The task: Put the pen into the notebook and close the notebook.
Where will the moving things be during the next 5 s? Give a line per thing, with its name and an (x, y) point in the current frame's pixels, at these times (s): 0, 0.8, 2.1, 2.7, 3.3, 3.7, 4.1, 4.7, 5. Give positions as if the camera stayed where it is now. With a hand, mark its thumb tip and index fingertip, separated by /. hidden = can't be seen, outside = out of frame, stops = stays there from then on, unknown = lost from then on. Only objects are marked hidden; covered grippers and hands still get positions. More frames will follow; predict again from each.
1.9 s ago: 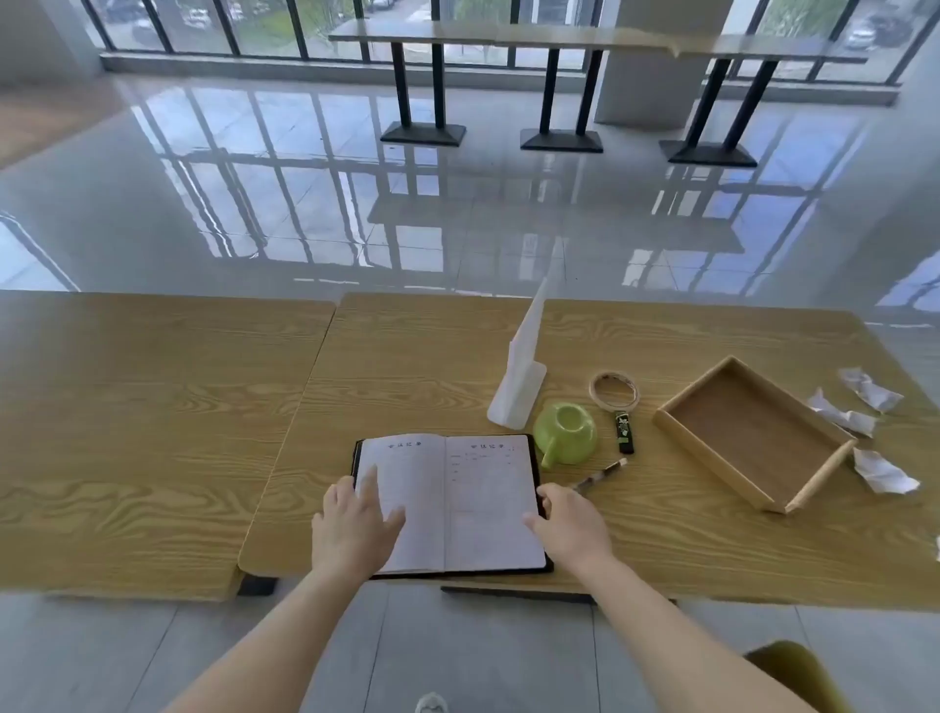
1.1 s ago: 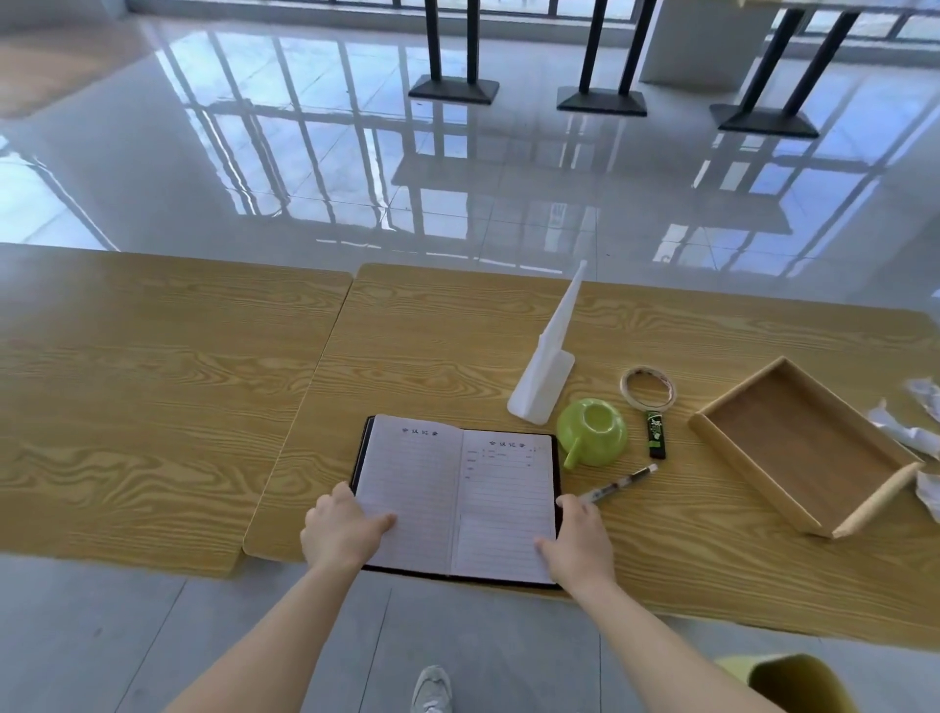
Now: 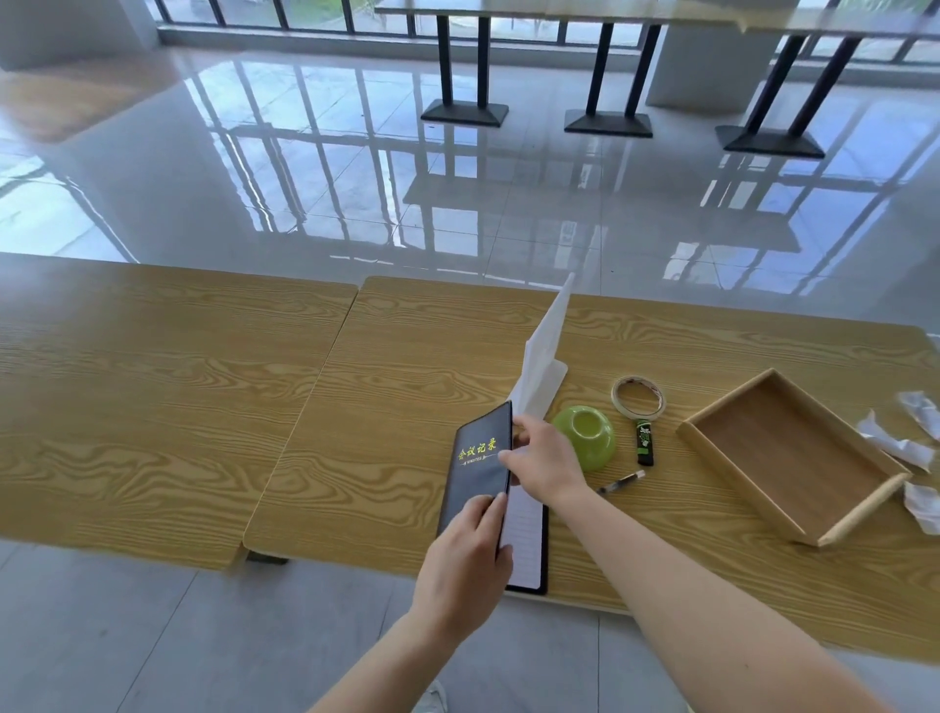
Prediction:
black notebook: (489, 497) (493, 506) (495, 507) (491, 508) (496, 505) (469, 503) (466, 503) (491, 503) (494, 500)
pen: (618, 484) (618, 484) (617, 506) (601, 509) (559, 499) (491, 487) (454, 491) hidden hidden
left hand: (502, 544)/(506, 490) (545, 592)/(528, 543) (554, 516)/(503, 480) (542, 523)/(508, 477) (477, 486)/(489, 467) (423, 482)/(433, 435) (425, 479)/(428, 431) (470, 484)/(463, 441) (521, 500)/(517, 480)
right hand: (503, 451)/(504, 427) (553, 495)/(556, 489) (618, 499)/(619, 520) (606, 505)/(610, 521) (561, 493)/(562, 502) (493, 494)/(488, 498) (460, 496)/(454, 498) (545, 496)/(537, 484) (557, 484)/(544, 496)

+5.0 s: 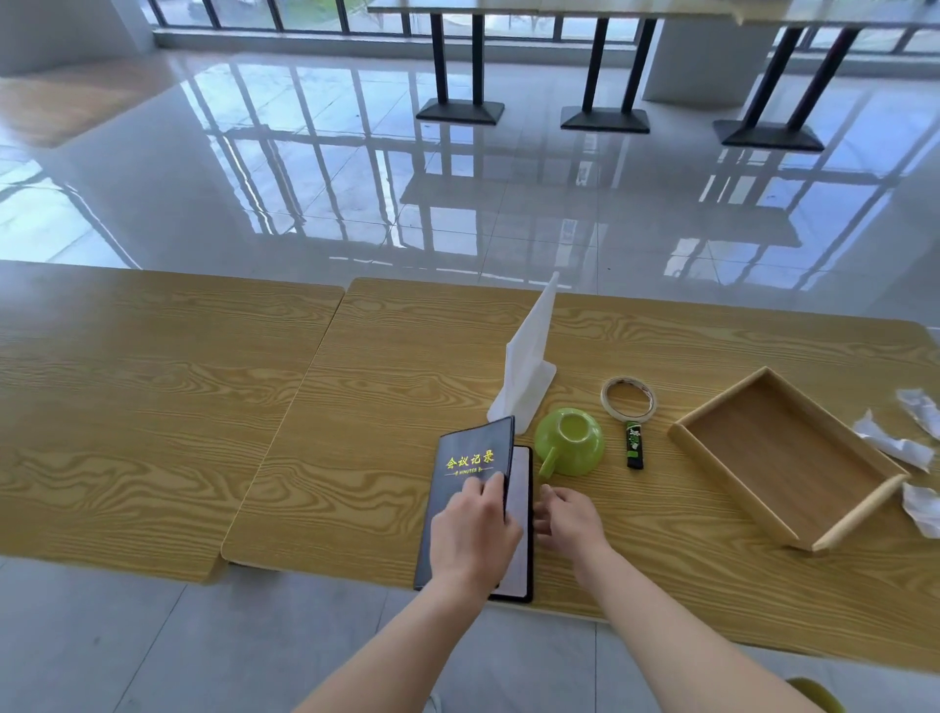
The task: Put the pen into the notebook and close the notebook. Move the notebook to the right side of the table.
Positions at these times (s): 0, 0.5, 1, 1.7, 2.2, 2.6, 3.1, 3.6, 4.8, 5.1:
black notebook: (476, 509) (484, 512) (485, 509) (520, 519) (700, 546) (891, 559) (916, 455) outside outside outside
left hand: (504, 508)/(500, 487) (508, 530)/(503, 496) (473, 518)/(434, 483) (491, 521)/(460, 472) (615, 524)/(573, 462) (742, 523)/(695, 453) (798, 457)/(763, 397) (848, 397)/(818, 347) (881, 359)/(864, 332) (917, 351)/(892, 326)
right hand: (543, 490)/(530, 502) (523, 497)/(529, 506) (513, 519)/(530, 515) (546, 518)/(558, 512) (677, 526)/(687, 511) (815, 534)/(827, 524) (872, 485)/(885, 480) (922, 423)/(930, 419) (929, 379)/(927, 379) outside

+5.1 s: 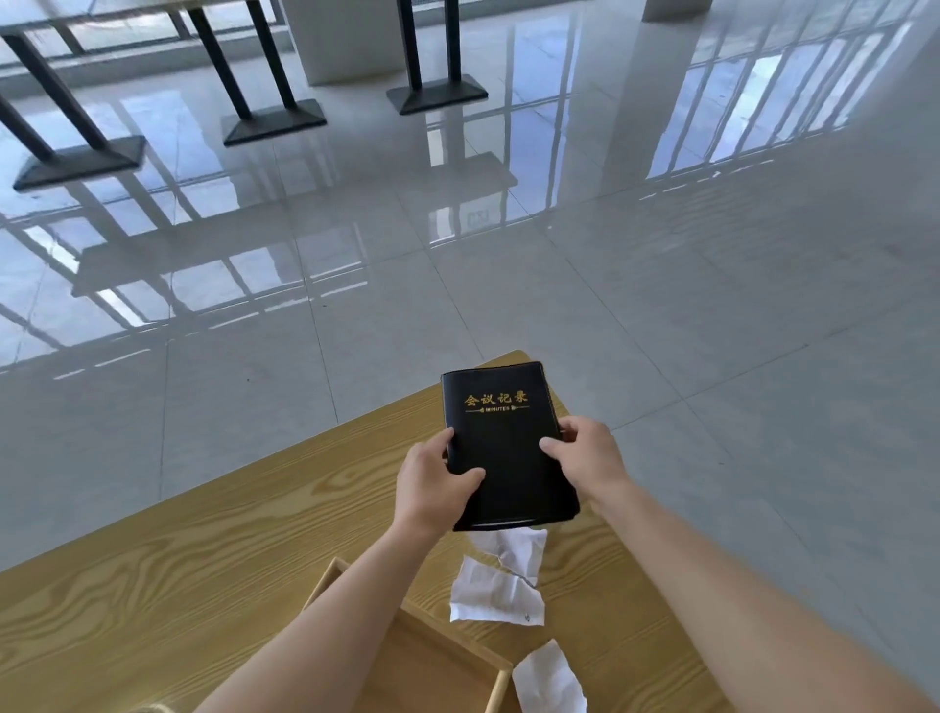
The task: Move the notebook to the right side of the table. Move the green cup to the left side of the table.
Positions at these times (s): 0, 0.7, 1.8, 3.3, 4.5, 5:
black notebook: (507, 445) (538, 450) (542, 481) (464, 569) stops
crumpled white paper: (514, 550) (516, 568) (503, 586) stops
left hand: (482, 469)/(458, 429) (536, 480)/(530, 446) (538, 520)/(525, 466) outside outside outside
right hand: (542, 440)/(541, 435) (576, 436)/(564, 431) (588, 470)/(592, 440) outside outside outside

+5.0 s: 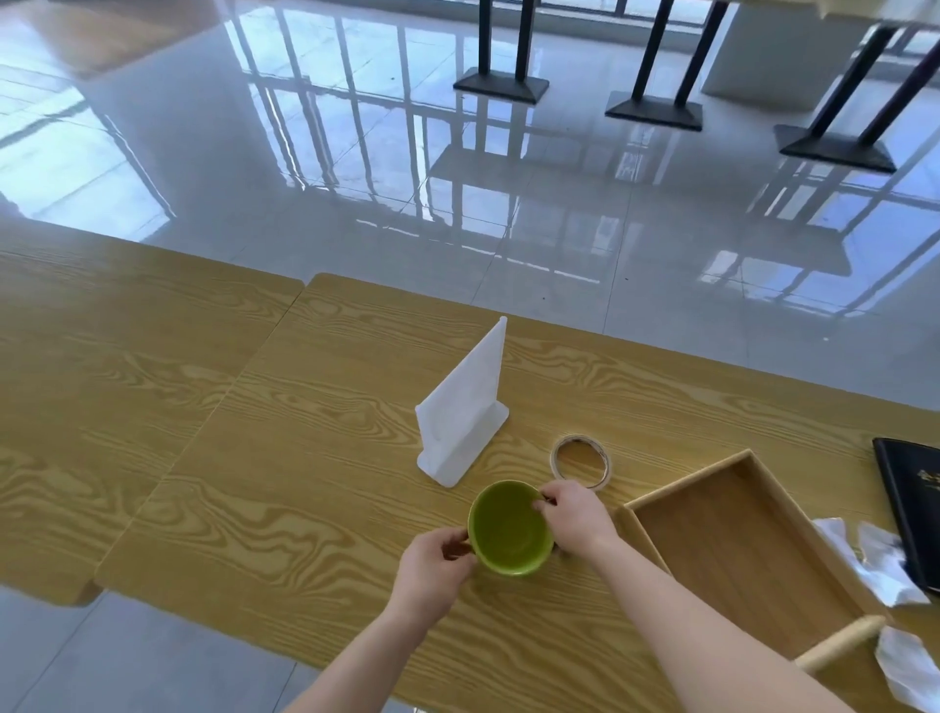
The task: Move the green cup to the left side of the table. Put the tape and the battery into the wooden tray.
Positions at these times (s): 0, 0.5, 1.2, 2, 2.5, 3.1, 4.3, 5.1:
green cup: (510, 528) (485, 515) (328, 517) (242, 453) (222, 447) (213, 451) stops
white sign stand: (463, 404) (463, 404) (463, 404) (463, 404) (463, 404) (463, 404) (467, 402) (481, 418)
wooden tray: (749, 566) (749, 566) (749, 566) (749, 566) (749, 566) (749, 566) (746, 567) (703, 570)
left hand: (474, 557)/(487, 541) (449, 550)/(448, 564) (303, 572)/(308, 579) (213, 496)/(216, 501) (193, 491)/(197, 493) (183, 494)/(176, 492) (445, 405)/(436, 384) (456, 411)/(477, 390)
right hand: (537, 501)/(547, 520) (531, 493)/(515, 500) (435, 557)/(457, 491) (418, 545)/(459, 485) (416, 544)/(459, 484) (419, 545)/(460, 486) (624, 536)/(640, 510) (585, 529)/(593, 544)

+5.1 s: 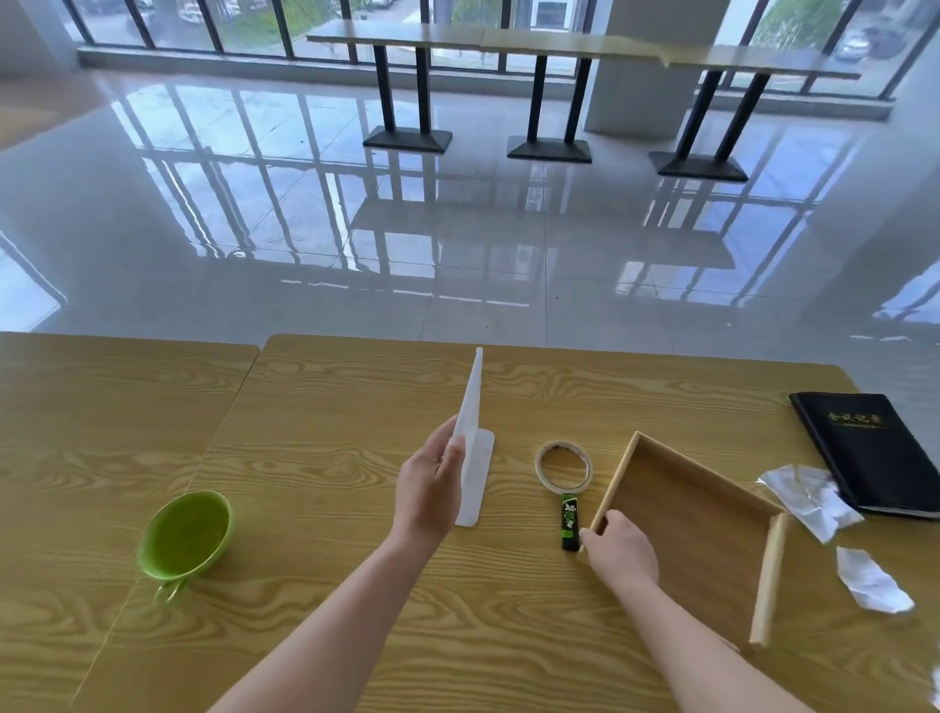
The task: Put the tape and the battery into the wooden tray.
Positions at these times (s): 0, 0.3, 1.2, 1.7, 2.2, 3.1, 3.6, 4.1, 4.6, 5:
white sign stand: (470, 441) (473, 436) (408, 416) (344, 391) (305, 376) (284, 368) (282, 366) (257, 358) stops
wooden tray: (690, 537) (653, 527) (542, 479) (480, 455) (442, 437) (416, 445) stops
roll of tape: (562, 468) (552, 462) (457, 412) (400, 391) (365, 378) (344, 372) stops
green and black battery: (570, 522) (552, 520) (449, 477) (385, 453) (348, 437) (332, 435) stops
left hand: (453, 435)/(468, 413) (458, 430)/(473, 408) (398, 408)/(408, 386) (318, 378)/(331, 359) (272, 360)/(288, 346) (249, 360)/(247, 351) (227, 355)/(229, 342) (190, 340)/(195, 325) (192, 334)/(196, 321) (195, 333)/(200, 322)
right hand: (584, 525)/(594, 537) (558, 530)/(565, 539) (446, 488)/(455, 486) (378, 460)/(386, 458) (341, 443)/(350, 442) (265, 290)/(298, 284) (255, 293)/(265, 285) (232, 281)/(242, 273) stops

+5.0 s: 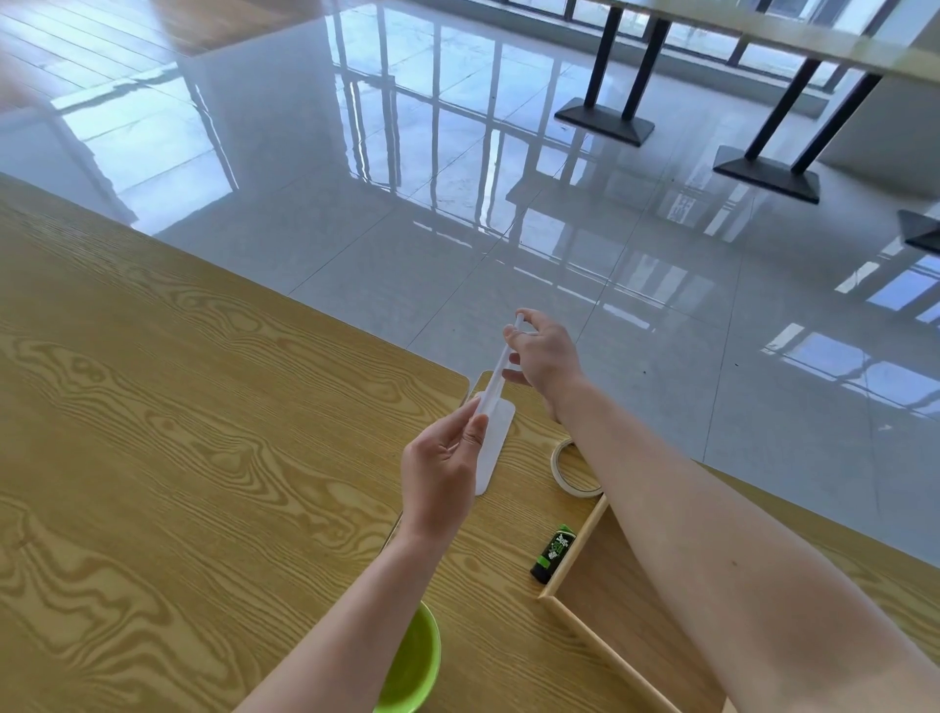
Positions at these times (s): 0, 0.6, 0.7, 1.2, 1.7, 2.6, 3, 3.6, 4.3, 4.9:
roll of tape: (577, 468) (577, 468) (577, 468) (580, 468) (577, 466) (572, 466) (587, 440) (644, 482) (662, 565) (650, 550)
green and black battery: (552, 554) (552, 554) (552, 554) (552, 554) (552, 554) (556, 522) (553, 502) (599, 525) (646, 510) (644, 509)
left hand: (480, 418)/(481, 396) (476, 419)/(467, 396) (470, 434)/(460, 406) (495, 525)/(490, 495) (547, 545)/(556, 505) (546, 525)/(547, 510) (556, 506)/(551, 482) (606, 531)/(598, 506) (636, 516)/(625, 516) (632, 528)/(628, 503)
right hand: (510, 326)/(519, 310) (535, 341)/(546, 338) (546, 364)/(558, 356) (583, 464)/(586, 455) (619, 461)/(616, 449) (613, 445)/(605, 447) (635, 428)/(621, 424) (698, 478)/(683, 472) (723, 562)/(713, 559) (683, 552)/(699, 544)

